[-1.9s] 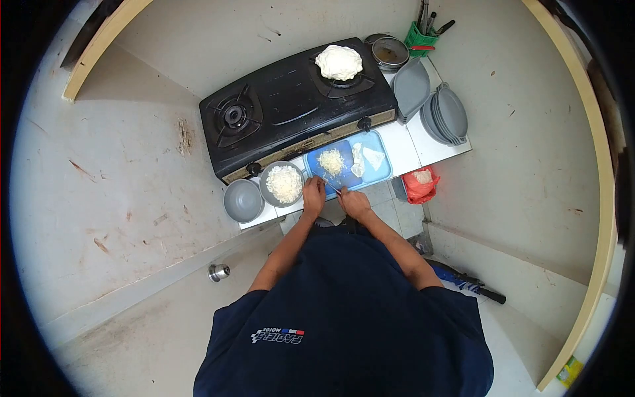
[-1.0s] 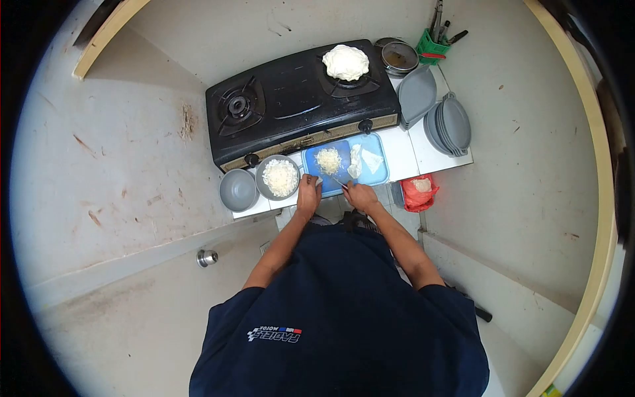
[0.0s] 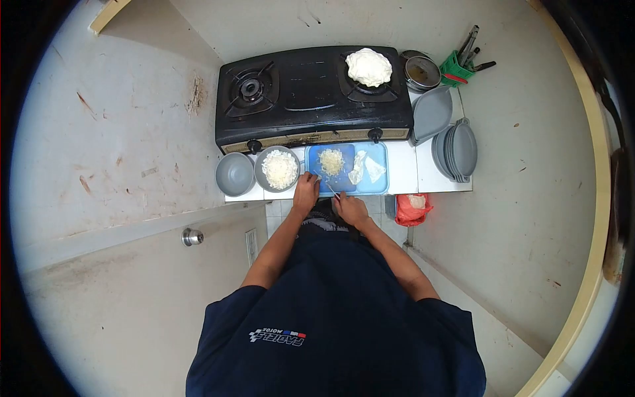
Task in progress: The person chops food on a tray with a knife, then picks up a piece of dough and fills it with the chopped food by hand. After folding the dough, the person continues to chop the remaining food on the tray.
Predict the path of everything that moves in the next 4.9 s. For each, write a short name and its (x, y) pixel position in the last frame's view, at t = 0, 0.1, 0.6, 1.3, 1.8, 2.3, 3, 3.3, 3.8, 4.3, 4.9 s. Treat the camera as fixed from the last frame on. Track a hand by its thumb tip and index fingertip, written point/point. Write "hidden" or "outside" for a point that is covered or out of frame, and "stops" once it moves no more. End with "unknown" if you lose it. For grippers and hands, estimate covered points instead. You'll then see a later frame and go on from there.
right hand: (334, 199)/(343, 199) (332, 197)/(341, 197) (335, 194)/(344, 193) (328, 195)/(337, 195) (337, 196)/(345, 197) (330, 195)/(338, 195) (326, 191)/(335, 191) (331, 194)/(340, 195) (325, 191)/(333, 191) (328, 194)/(336, 195) (328, 195)/(337, 196)

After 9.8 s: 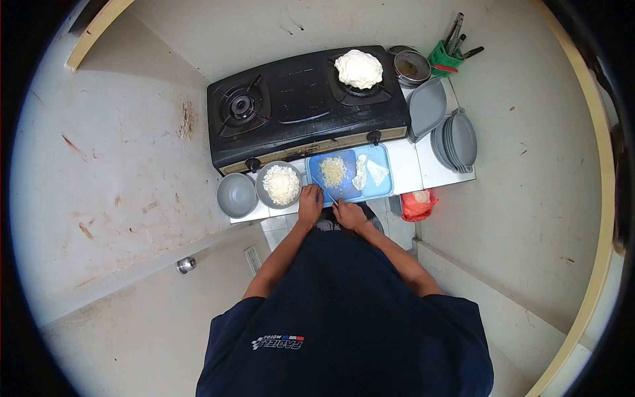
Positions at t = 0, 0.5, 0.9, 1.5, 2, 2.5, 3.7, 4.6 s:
kitchen knife: (332, 198) (334, 195) (332, 194) (336, 194) (332, 195) (345, 190) (395, 176) (398, 186)
small cabbage strip: hidden hidden hidden (324, 187) (322, 187) hidden (356, 188) hidden
left hand: (320, 192)/(320, 190) (321, 192)/(320, 190) (321, 190)/(321, 188) (321, 192)/(322, 188) (321, 191)/(321, 187) (326, 184)/(323, 181) (356, 192)/(356, 185) (385, 166)/(387, 163)
right hand: (333, 208)/(341, 206) (336, 204)/(344, 203) (333, 203)/(341, 203) (338, 203)/(346, 202) (334, 201)/(342, 201) (352, 205)/(357, 205) (394, 185)/(399, 183) (395, 194)/(398, 199)

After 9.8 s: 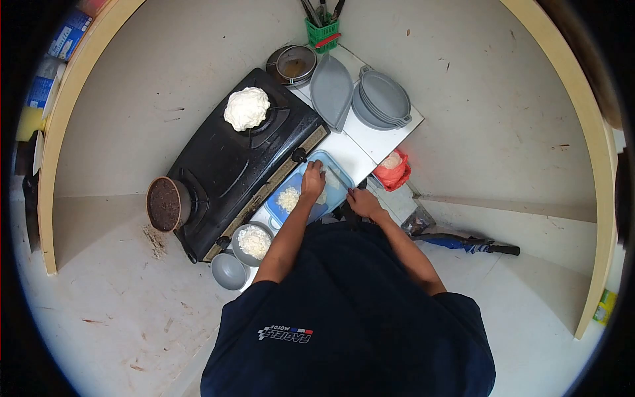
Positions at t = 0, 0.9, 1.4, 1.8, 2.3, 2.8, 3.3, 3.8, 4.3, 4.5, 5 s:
kitchen knife: (343, 184) (352, 181) (343, 182) (334, 184) (350, 178) (353, 183) (333, 178) (333, 178) (331, 176) hidden hidden
small cabbage strip: hidden hidden (294, 189) (284, 201) hidden hidden hidden hidden hidden hidden hidden
triangular white cabbage leaf: (332, 180) (332, 180) (332, 180) (332, 180) (332, 180) (327, 174) (303, 178) (304, 180) (278, 184) (277, 185) (295, 183)
long crinkled cabbage leaf: (322, 197) (322, 197) (322, 197) (322, 197) (322, 197) (322, 197) (322, 197) (322, 197) (306, 180) (306, 185) (313, 184)
left hand: (322, 172)/(321, 165) (328, 168)/(326, 161) (297, 191)/(297, 186) (285, 203)/(284, 195) (324, 184)/(326, 172) (328, 184)/(323, 176) (301, 185)/(307, 181) (306, 184)/(307, 178) (281, 187)/(281, 186) (280, 190)/(280, 186) (296, 188)/(294, 183)
right hand: (347, 195)/(354, 197) (355, 194)/(362, 197) (344, 193)/(353, 196) (336, 194)/(346, 196) (352, 190)/(359, 196) (357, 194)/(365, 194) (341, 189)/(346, 183) (342, 184)/(348, 177) (316, 193)/(308, 181) (322, 188)/(314, 177) (333, 181)/(331, 171)

